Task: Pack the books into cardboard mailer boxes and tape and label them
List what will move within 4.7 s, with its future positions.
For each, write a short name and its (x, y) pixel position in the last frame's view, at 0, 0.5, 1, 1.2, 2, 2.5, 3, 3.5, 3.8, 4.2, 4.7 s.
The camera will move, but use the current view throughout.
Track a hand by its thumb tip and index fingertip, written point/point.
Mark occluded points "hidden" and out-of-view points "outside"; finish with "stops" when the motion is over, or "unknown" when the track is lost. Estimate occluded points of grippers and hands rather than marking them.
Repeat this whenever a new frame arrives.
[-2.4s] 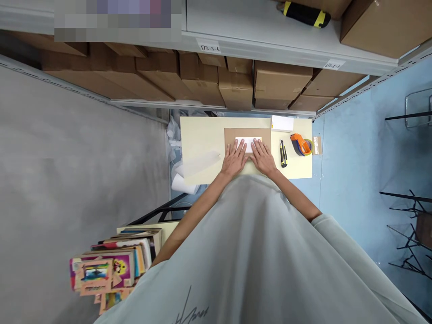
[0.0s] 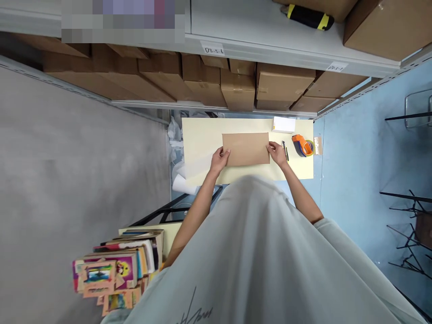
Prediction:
brown cardboard box with white label: (246, 149) (245, 146) (243, 143) (243, 138) stops
orange and blue tape dispenser: (302, 146) (302, 146) (301, 144) (302, 145) (292, 144) (262, 164) (258, 167) (259, 169) (266, 165) (269, 139) (267, 133)
left hand: (231, 149)/(228, 148) (230, 157)/(225, 151) (227, 142)/(223, 145) (226, 140)/(223, 142) (234, 142)/(228, 139) (241, 158)/(250, 152) (243, 160)/(242, 158) (240, 159)/(239, 162) (212, 151)/(211, 153) (210, 143)/(210, 144) (221, 141)/(219, 143)
right hand: (265, 144)/(265, 144) (265, 150)/(266, 146) (297, 147)/(301, 143) (297, 155)/(303, 149) (287, 151)/(290, 153) (263, 177)/(269, 173) (258, 181)/(266, 177) (261, 178)/(268, 177) (267, 171)/(279, 173) (268, 145)/(282, 143) (266, 138)/(277, 137)

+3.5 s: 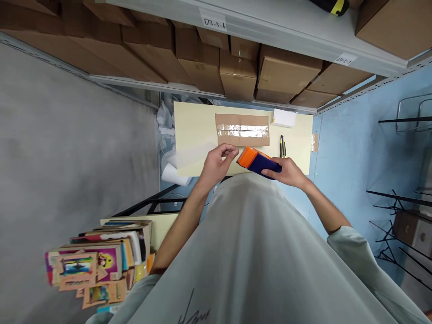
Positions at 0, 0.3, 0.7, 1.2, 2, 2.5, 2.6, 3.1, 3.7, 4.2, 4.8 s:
brown cardboard box with white label: (242, 131) (242, 131) (242, 131) (242, 131) (246, 129) (249, 128) (249, 128) (243, 135) (242, 147) stops
orange and blue tape dispenser: (259, 162) (265, 158) (268, 130) (266, 123) (276, 126) (297, 129) (294, 128) (288, 135) (284, 156) (302, 136) (282, 152)
left hand: (239, 150)/(237, 153) (208, 140)/(207, 141) (206, 132)/(205, 132) (217, 131)/(215, 132) (257, 149)/(245, 116) (260, 145)/(246, 116) (260, 146)/(246, 117) (231, 114)/(223, 119) (232, 150)/(221, 140) (249, 138)/(241, 130) (253, 138)/(245, 132)
right hand: (260, 171)/(266, 171) (266, 165)/(278, 168) (269, 138)/(283, 137) (266, 130)/(278, 130) (267, 132)/(278, 131) (285, 135)/(294, 135) (282, 136)/(291, 134) (281, 141)/(287, 139) (279, 163)/(277, 161) (291, 144)/(295, 140) (274, 159)/(278, 153)

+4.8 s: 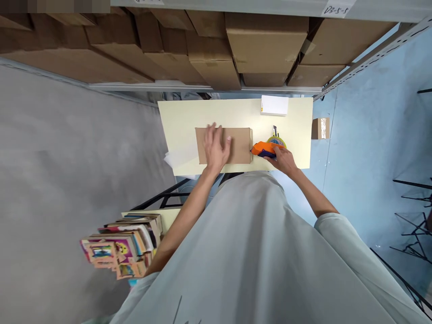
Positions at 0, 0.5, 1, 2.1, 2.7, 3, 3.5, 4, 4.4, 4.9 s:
orange and blue tape dispenser: (269, 148) (270, 163) (266, 166) (257, 174) (260, 170) (279, 167) (290, 150) (285, 145) (277, 138) (272, 136)
left hand: (232, 135)/(226, 128) (250, 175)/(252, 161) (243, 182)/(245, 172) (235, 170)/(235, 177) (234, 164)/(237, 167) (213, 153)/(216, 155) (239, 170)/(239, 169) (244, 171)/(246, 170) (239, 159)/(241, 160) (239, 155)/(238, 155)
right hand: (264, 156)/(270, 147) (265, 180)/(277, 169) (261, 185)/(274, 172) (256, 189)/(268, 178) (259, 180)/(269, 173) (279, 175)/(285, 166) (288, 159)/(293, 149) (282, 155)/(287, 148) (275, 147)/(278, 139) (272, 145)/(272, 137)

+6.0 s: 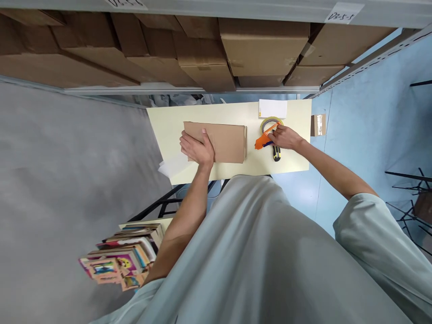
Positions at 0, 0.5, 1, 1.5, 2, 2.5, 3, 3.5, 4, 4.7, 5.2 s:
brown cardboard box with white label: (216, 142) (220, 142) (231, 146) (226, 143) (233, 149) (235, 155) (233, 165) (236, 163) (237, 165) (232, 161) (239, 156)
orange and blue tape dispenser: (269, 134) (270, 132) (265, 118) (261, 149) (272, 133) (265, 132) (268, 157) (270, 147) (268, 132) (261, 158) (264, 153)
left hand: (202, 130)/(186, 129) (205, 131)/(188, 129) (221, 135)/(205, 127) (243, 128)/(227, 114) (245, 139)/(236, 124) (247, 152)/(242, 133) (235, 145)/(233, 146) (241, 145)/(237, 147) (248, 152)/(245, 150) (230, 139)/(211, 128) (238, 140)/(221, 127)
right hand: (270, 142)/(270, 137) (273, 138)/(272, 135) (265, 126)/(266, 124) (261, 154)/(262, 150) (274, 138)/(274, 134) (266, 140)/(265, 133) (267, 164)/(267, 156) (274, 151)/(271, 147) (269, 138)/(268, 133) (259, 167)/(259, 158) (263, 161)/(263, 154)

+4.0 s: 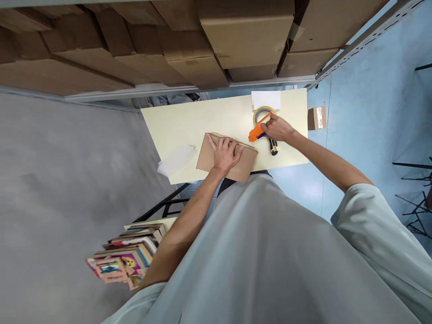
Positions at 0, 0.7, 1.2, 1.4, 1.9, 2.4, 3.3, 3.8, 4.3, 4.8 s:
brown cardboard box with white label: (227, 157) (221, 149) (222, 146) (221, 146) (222, 146) (223, 148) (200, 134) (200, 130) (200, 129) (208, 140)
orange and blue tape dispenser: (262, 125) (257, 153) (260, 147) (259, 143) (263, 124) (258, 113) (251, 132) (258, 130) (264, 132) (289, 134)
left hand: (242, 146)/(240, 145) (223, 134)/(203, 124) (231, 134)/(213, 122) (231, 135)/(214, 123) (232, 136)/(216, 125) (237, 142)/(221, 126) (220, 120)/(223, 119) (226, 119)/(228, 113) (225, 120)/(229, 114) (212, 121)/(217, 114)
right hand: (264, 131)/(263, 126) (255, 161)/(255, 153) (259, 155)/(259, 148) (261, 149)/(260, 142) (265, 130)/(266, 121) (258, 125)/(254, 116) (241, 137)/(252, 129) (246, 132)/(258, 127) (249, 133)/(258, 131) (287, 138)/(295, 136)

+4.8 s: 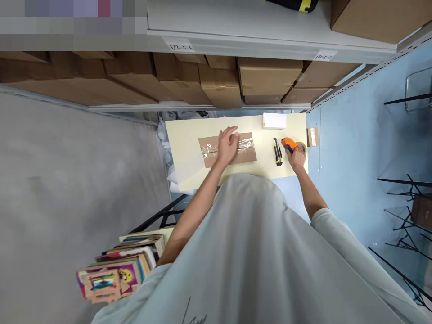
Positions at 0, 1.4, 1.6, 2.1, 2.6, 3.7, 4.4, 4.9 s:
brown cardboard box with white label: (228, 149) (227, 152) (227, 152) (230, 145) (240, 149) (240, 152) (240, 147) (240, 144)
left hand: (234, 134)/(237, 129) (226, 159)/(219, 144) (220, 156)/(208, 142) (216, 152)/(209, 144) (224, 156)/(217, 149) (223, 151)/(220, 148) (224, 165)/(220, 152) (221, 162)/(216, 146)
right hand: (291, 151)/(297, 149) (239, 158)/(240, 142) (239, 154)/(244, 139) unknown

